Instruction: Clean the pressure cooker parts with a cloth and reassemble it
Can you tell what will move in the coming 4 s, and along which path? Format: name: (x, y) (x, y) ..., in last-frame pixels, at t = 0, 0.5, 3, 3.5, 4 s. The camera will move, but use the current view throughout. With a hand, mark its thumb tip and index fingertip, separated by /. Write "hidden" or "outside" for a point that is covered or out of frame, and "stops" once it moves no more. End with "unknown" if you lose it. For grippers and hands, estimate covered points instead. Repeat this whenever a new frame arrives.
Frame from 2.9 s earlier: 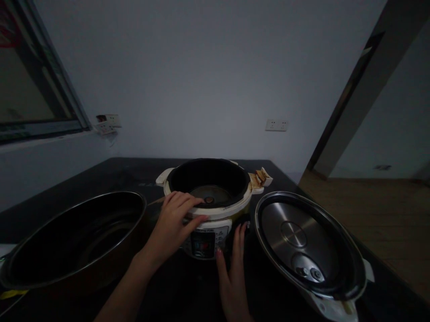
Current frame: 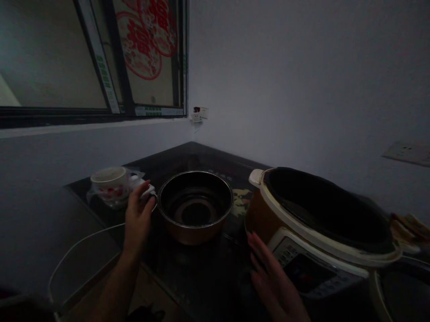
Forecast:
copper-colored inner pot with dark interior: (196, 207) (196, 206) (350, 191) (333, 198) (321, 200)
left hand: (155, 195)/(149, 183) (168, 193)/(167, 181) (306, 153)/(307, 156) (293, 164)/(292, 173) unknown
right hand: (255, 269)/(255, 237) (228, 200)/(232, 192) outside/(406, 175) (420, 195)/(383, 192) (382, 201)/(373, 206)

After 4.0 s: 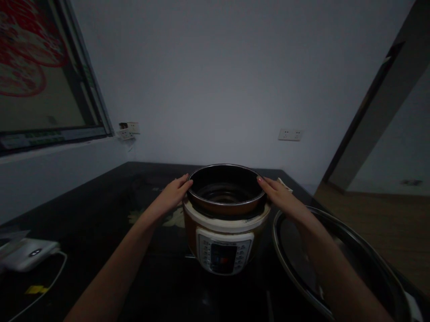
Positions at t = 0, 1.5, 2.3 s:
pressure cooker lid with steel underside: (339, 264) (339, 264) (319, 264)
right hand: (255, 177)/(254, 182) (416, 247)/(399, 240) (381, 264)/(365, 256)

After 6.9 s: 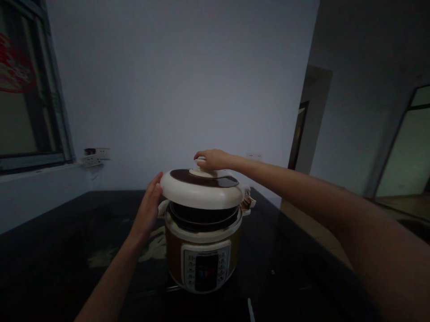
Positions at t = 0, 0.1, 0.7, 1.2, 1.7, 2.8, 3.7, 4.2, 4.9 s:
pressure cooker lid with steel underside: (202, 186) (203, 188) (208, 201) (207, 205) (207, 209) (202, 212) stops
right hand: (199, 164)/(195, 160) (198, 165)/(193, 161) (197, 179)/(193, 174) (197, 183)/(194, 179) (197, 187)/(194, 182) (191, 183)/(198, 181) (190, 187)/(195, 183) (190, 188)/(194, 184) (191, 190)/(189, 183)

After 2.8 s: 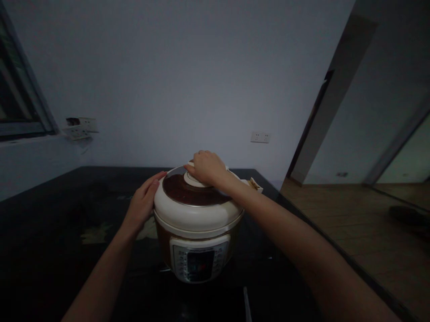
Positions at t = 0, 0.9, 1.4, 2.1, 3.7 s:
black cloth with pale edge: (228, 305) (228, 305) (228, 305) (228, 305) (240, 269)
left hand: (160, 179)/(166, 174) (160, 178)/(166, 174) (161, 178)/(166, 174) (162, 177)/(166, 175) (156, 186)/(158, 184)
right hand: (185, 165)/(195, 163) (183, 170)/(191, 165) (183, 172)/(189, 166) (184, 174)/(183, 164) (254, 273)/(242, 253)

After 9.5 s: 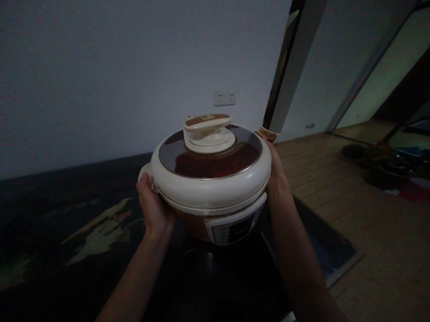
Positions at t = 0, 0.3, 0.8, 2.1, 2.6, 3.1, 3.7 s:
brown and cream pressure cooker body: (216, 217) (215, 217) (213, 217) (213, 213) (210, 208) (218, 200) (218, 200)
pressure cooker lid with steel underside: (211, 159) (214, 159) (213, 160) (213, 159) (210, 157) (216, 152) (216, 152)
left hand: (147, 171)/(160, 165) (153, 172)/(165, 168) (154, 173)/(166, 170) (157, 170)/(169, 166) (159, 167)/(169, 164) (156, 175)/(161, 165) (164, 258)/(174, 248)
right hand: (259, 137)/(250, 135) (261, 140)/(252, 138) (258, 143)/(249, 140) (257, 144)/(249, 142) (253, 141)/(244, 140) (276, 150)/(264, 151) (246, 265)/(236, 243)

